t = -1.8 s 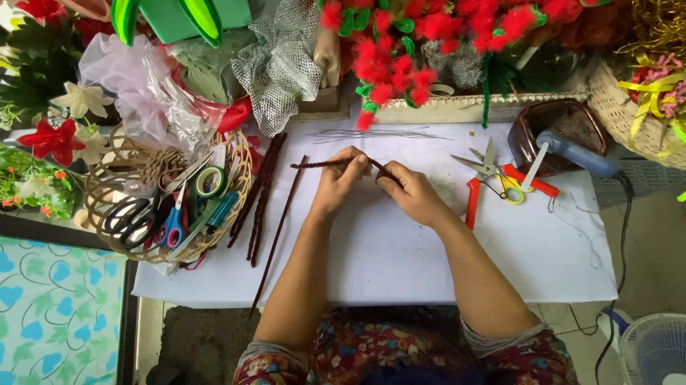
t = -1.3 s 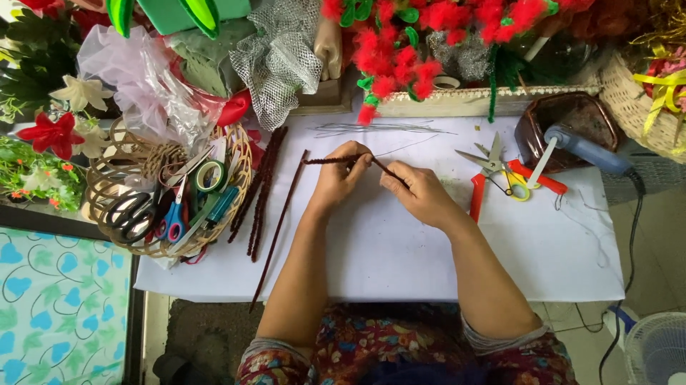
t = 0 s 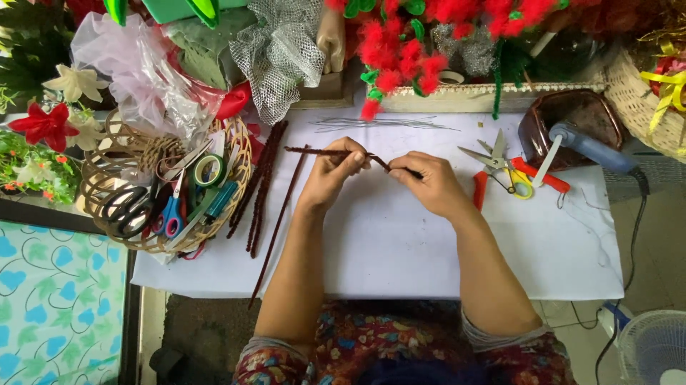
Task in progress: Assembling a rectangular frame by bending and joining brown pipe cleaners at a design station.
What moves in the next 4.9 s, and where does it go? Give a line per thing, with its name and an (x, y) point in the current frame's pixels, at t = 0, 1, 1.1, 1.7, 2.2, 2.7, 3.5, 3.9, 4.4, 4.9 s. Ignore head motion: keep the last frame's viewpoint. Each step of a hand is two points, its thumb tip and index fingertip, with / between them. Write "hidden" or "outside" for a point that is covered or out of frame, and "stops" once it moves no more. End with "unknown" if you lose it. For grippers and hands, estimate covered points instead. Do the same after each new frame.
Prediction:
brown pipe cleaner wound on thin wire: (356, 154) (350, 151) (353, 150) (373, 164) (372, 162) (365, 161) (364, 170) (379, 197) (376, 206) (376, 222)
left hand: (365, 156)/(367, 159) (357, 148)/(358, 151) (361, 149)/(361, 153) (381, 166)/(382, 167) (383, 164)/(384, 168) (383, 164)/(382, 169) (377, 168)/(379, 177) (393, 196)/(394, 201) (382, 204)/(385, 212) (397, 221)/(397, 227)
right hand: (393, 169)/(387, 169) (384, 177)/(380, 162) (382, 177)/(379, 161) (384, 160)/(388, 160) (393, 158)/(393, 157) (391, 164)/(390, 162) (394, 178)/(391, 175) (401, 194)/(402, 200) (393, 206)/(395, 201) (406, 227)/(403, 226)

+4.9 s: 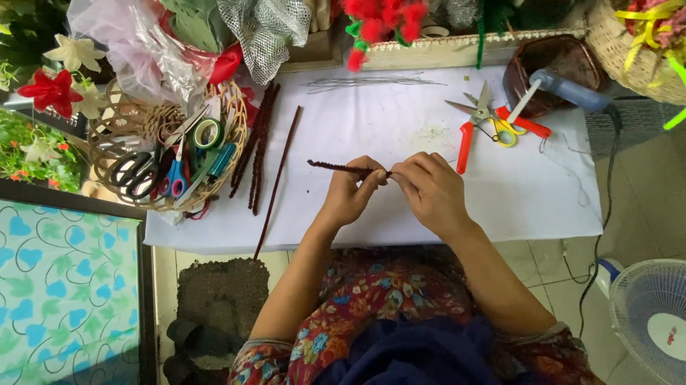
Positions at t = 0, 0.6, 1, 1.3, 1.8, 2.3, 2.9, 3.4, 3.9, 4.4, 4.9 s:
brown pipe cleaner wound on thin wire: (367, 171) (380, 145) (385, 134) (391, 131) (368, 152) (370, 150) (366, 150) (365, 155) (364, 160) (369, 177) (375, 181)
left hand: (386, 170)/(386, 176) (422, 278)/(427, 273) (428, 309)/(457, 301) (379, 251)/(379, 261) (372, 154)/(386, 170) (355, 132)/(373, 143) (347, 140)/(367, 142) (323, 142)/(349, 139) (368, 156)/(379, 162) (395, 180)/(394, 185) (398, 182)/(400, 188)
right hand: (394, 173)/(391, 173) (417, 158)/(413, 159) (427, 147)/(420, 148) (425, 143)/(423, 146) (405, 154)/(400, 155) (409, 154)/(403, 156) (405, 153)/(397, 154) (401, 158)/(395, 161) (396, 161)/(390, 164) (398, 180)/(398, 184) (409, 183)/(407, 181)

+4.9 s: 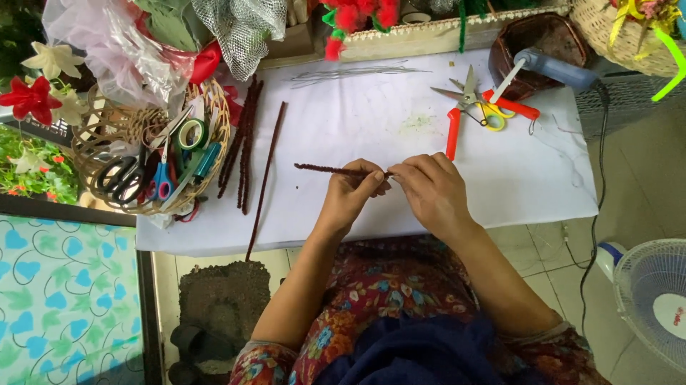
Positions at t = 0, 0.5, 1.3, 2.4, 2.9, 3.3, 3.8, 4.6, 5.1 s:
brown pipe cleaner wound on thin wire: (360, 173) (355, 174) (352, 181) (361, 128) (363, 132) (356, 133) (348, 128) (350, 134) (351, 134)
left hand: (384, 173)/(386, 179) (372, 175)/(374, 182) (375, 182)/(378, 189) (372, 130)/(376, 136) (372, 133)/(375, 138) (367, 133)/(371, 138) (363, 129)/(367, 133) (364, 135)/(366, 142) (350, 123)/(360, 126)
right hand: (394, 173)/(392, 171) (394, 178)/(386, 176) (381, 188)/(380, 180) (377, 127)/(381, 133) (374, 130)/(386, 132) (372, 130)/(372, 127) (374, 132)/(367, 125) (372, 139)/(368, 135) (374, 136)/(372, 134)

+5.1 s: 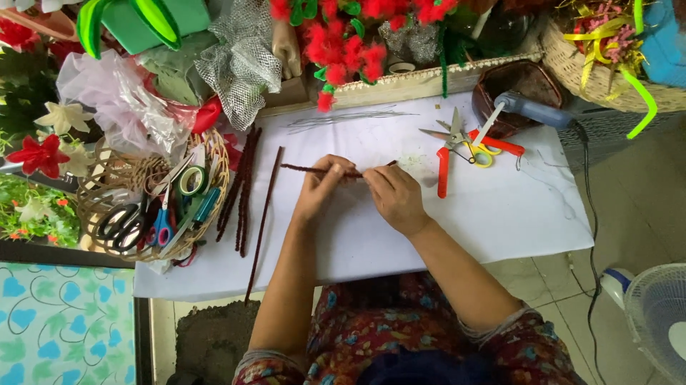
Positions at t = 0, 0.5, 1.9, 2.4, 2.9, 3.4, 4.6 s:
brown pipe cleaner wound on thin wire: (343, 174) (342, 169) (335, 167) (335, 124) (337, 132) (337, 126) (331, 132)
left hand: (341, 164)/(351, 166) (321, 154)/(354, 159) (343, 162)/(355, 154) (355, 120)/(364, 119) (358, 131)/(364, 130) (318, 117)/(347, 119) (349, 127)/(352, 142)
right hand: (364, 175)/(363, 174) (368, 175)/(362, 173) (367, 169)/(361, 171) (365, 122)/(360, 121) (367, 120)/(358, 123) (372, 116)/(365, 122) (362, 128)/(358, 120)

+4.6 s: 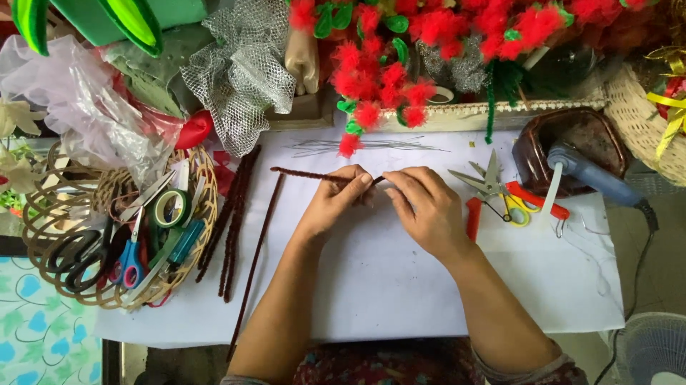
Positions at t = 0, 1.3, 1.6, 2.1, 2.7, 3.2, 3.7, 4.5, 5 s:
brown pipe cleaner wound on thin wire: (349, 181) (357, 181) (358, 179) (357, 179) (368, 187) (362, 186) (356, 182) (350, 175) (342, 172)
left hand: (371, 176)/(373, 193) (379, 184)/(378, 190) (377, 183)/(377, 184) (378, 184)/(377, 186) (388, 194)/(385, 199) (385, 192)/(383, 196) (377, 185)/(375, 192) (367, 175)/(368, 179) (363, 168)/(363, 175)
right hand: (390, 185)/(386, 175) (397, 191)/(387, 192) (401, 199)/(387, 194) (388, 196)/(386, 181) (399, 186)/(402, 191) (397, 187)/(395, 187) (414, 187)/(391, 181) (388, 195)/(380, 178) (380, 196)/(377, 184)

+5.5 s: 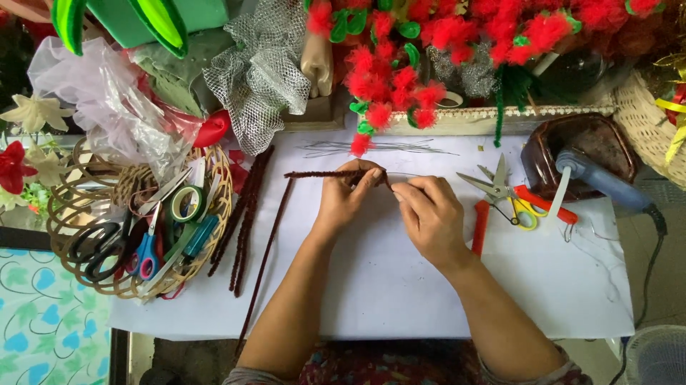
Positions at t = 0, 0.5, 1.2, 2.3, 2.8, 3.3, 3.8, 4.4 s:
brown pipe cleaner wound on thin wire: (356, 173) (363, 178) (359, 173) (361, 177) (362, 176) (363, 176) (363, 176) (372, 182)
left hand: (384, 171)/(383, 174) (385, 183)/(385, 181) (377, 176)/(376, 178) (389, 183)/(386, 184) (386, 182)/(384, 185) (389, 184)/(386, 188) (387, 183)/(386, 186) (392, 188)/(393, 190)
right hand: (405, 188)/(393, 187) (414, 180)/(408, 181) (423, 176)/(426, 155) (398, 189)/(396, 179) (400, 192)/(394, 187) (400, 190)/(397, 186) (393, 195)/(394, 182) (403, 187)/(401, 186)

